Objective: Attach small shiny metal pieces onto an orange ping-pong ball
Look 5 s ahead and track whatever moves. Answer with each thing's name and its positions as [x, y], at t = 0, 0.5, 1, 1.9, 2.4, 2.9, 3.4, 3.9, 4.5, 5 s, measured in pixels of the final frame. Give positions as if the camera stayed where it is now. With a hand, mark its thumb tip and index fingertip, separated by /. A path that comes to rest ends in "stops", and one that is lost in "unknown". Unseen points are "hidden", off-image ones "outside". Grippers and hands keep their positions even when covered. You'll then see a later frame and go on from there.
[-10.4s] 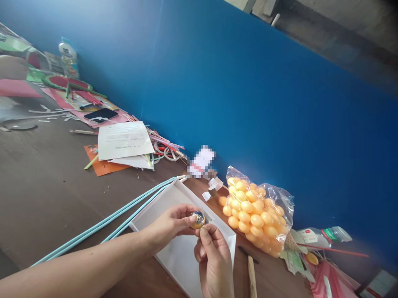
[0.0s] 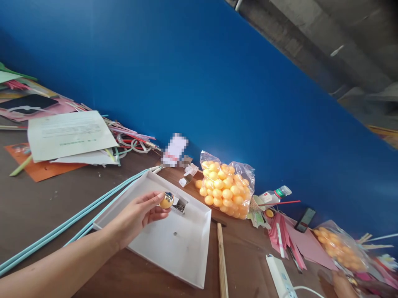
left hand: [165, 195]/[169, 197] [164, 194]/[169, 197] [162, 191]/[167, 195] [162, 191]/[168, 196] [165, 194]/[175, 195] [167, 196]/[177, 196] stops

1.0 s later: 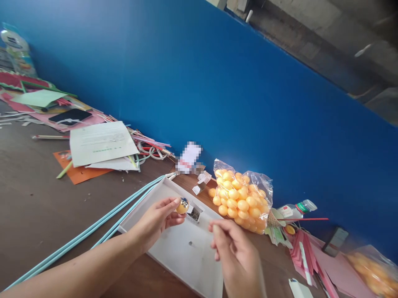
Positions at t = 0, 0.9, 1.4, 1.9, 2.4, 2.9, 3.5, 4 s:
orange ping-pong ball with shiny metal pieces: [182, 206] [182, 206] [186, 210] stops
left hand: [179, 200]/[184, 204] [180, 200]/[184, 204] [182, 203]/[192, 204] [185, 205]/[193, 206] [187, 207]/[194, 206] stops

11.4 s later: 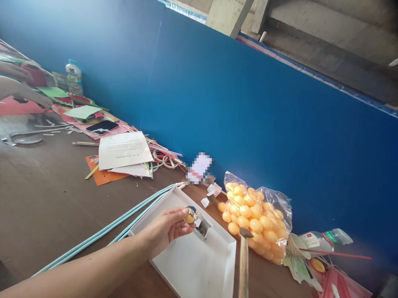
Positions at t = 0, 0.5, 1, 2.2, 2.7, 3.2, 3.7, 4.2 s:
left hand: [189, 210]/[195, 215] [189, 212]/[195, 218] [190, 215]/[195, 221] [190, 213]/[198, 220] [190, 212]/[197, 218] [191, 213]/[199, 221] stops

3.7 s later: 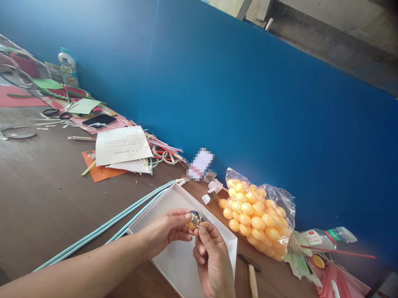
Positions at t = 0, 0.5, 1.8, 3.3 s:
left hand: [194, 214]/[202, 216] [193, 214]/[202, 219] [195, 217]/[203, 224] [195, 219]/[210, 220]

